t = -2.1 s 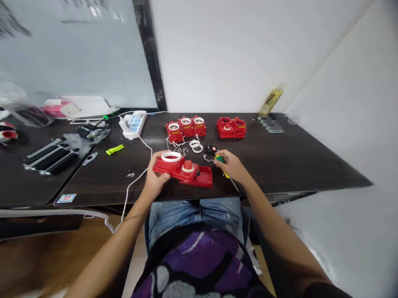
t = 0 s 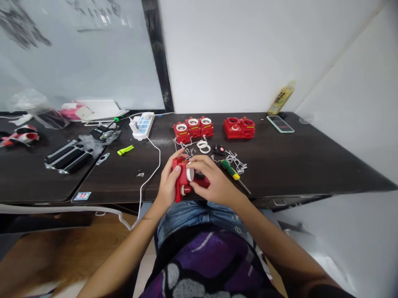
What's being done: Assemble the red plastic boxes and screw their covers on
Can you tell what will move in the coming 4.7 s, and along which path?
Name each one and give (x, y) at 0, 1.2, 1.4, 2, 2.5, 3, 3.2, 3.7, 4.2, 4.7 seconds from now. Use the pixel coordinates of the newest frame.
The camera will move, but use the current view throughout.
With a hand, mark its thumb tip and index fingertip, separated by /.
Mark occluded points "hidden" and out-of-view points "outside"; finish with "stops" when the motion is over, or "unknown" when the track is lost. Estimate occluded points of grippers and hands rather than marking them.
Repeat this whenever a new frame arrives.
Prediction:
red plastic box cover: (182, 178) (180, 177) (179, 177) (176, 168) (177, 168) (169, 170) (173, 172) (207, 126) (218, 129) (217, 128)
white plastic ring: (190, 173) (189, 171) (192, 170) (205, 142) (202, 143) (198, 139) stops
left hand: (179, 164)/(183, 150) (177, 165)/(174, 149) (172, 160)/(172, 151) (166, 155)/(171, 151) (170, 156)/(174, 153) (154, 161)/(161, 153) (159, 159)/(166, 154) (174, 157)/(178, 155) (199, 177)/(200, 163) (199, 178)/(199, 164)
right hand: (192, 184)/(185, 169) (194, 180)/(183, 169) (194, 180)/(188, 166) (205, 147)/(204, 143) (203, 146)/(202, 144) (176, 195)/(167, 170) (179, 191)/(172, 170) (213, 137)/(210, 135) (220, 132)/(219, 130) (220, 131)/(219, 130)

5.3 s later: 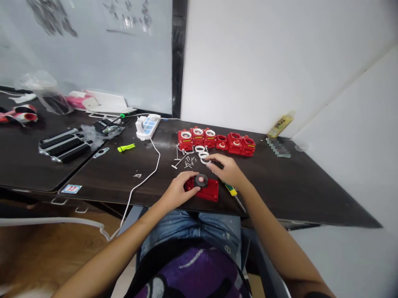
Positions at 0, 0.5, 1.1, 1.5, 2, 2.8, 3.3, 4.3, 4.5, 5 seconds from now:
dark round disc: (201, 180) (201, 180) (232, 160) (231, 159) (228, 160) stops
black mechanism with pink dot: (200, 185) (200, 185) (200, 185) (200, 185) (200, 185) (204, 178) (234, 158) (233, 159) stops
right hand: (209, 164)/(206, 160) (201, 185)/(199, 177) (224, 162)/(225, 159) (230, 162)/(228, 160) (227, 163)/(226, 162) (207, 172)/(205, 173) (233, 158)/(231, 159) (232, 156)/(231, 159) (233, 155)/(231, 158) (226, 145)/(223, 146)

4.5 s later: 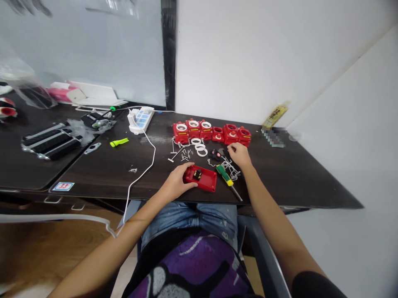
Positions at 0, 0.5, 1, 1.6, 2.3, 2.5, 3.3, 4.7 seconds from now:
red plastic box cover: (218, 134) (218, 134) (217, 130) (203, 171) (203, 175) (204, 173) (207, 147) (218, 127)
red plastic box base: (201, 178) (201, 176) (201, 176) (203, 182) (202, 184) (203, 181) (205, 156) (217, 134)
left hand: (195, 184)/(194, 164) (193, 182)/(195, 163) (188, 177)/(194, 163) (189, 178)/(194, 161) (196, 181)/(197, 164) (196, 181)/(197, 164) (197, 155)/(198, 137) (180, 126)/(173, 112)
right hand: (229, 146)/(227, 150) (222, 136)/(219, 137) (223, 129)/(220, 130) (216, 171)/(209, 171) (214, 176)/(208, 176) (205, 185)/(207, 173) (208, 159)/(211, 145) (214, 130)/(223, 127)

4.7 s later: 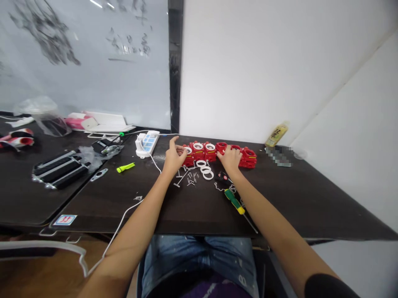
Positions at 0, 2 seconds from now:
left hand: (185, 150)/(178, 137) (217, 171)/(218, 162)
right hand: (218, 152)/(226, 149) (234, 171)/(234, 164)

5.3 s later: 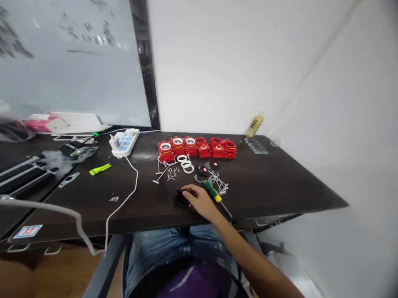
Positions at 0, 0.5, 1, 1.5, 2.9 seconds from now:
black earbud case: (182, 199) (188, 187) (183, 193) stops
right hand: (181, 193)/(180, 190) (193, 183)/(188, 185) (187, 191)/(187, 188) stops

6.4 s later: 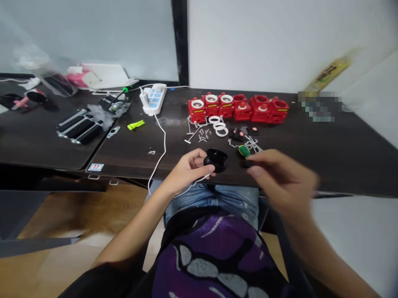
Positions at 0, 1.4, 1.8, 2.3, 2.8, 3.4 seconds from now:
black earbud case: (215, 160) (173, 133) (138, 119) (146, 120) stops
white charging cable: (150, 184) (178, 205) (137, 197) (132, 195) stops
left hand: (217, 168)/(208, 163) (173, 133)/(167, 127) (141, 117)/(136, 116) (145, 119)/(146, 119) (220, 157)/(225, 154) (223, 157)/(225, 158)

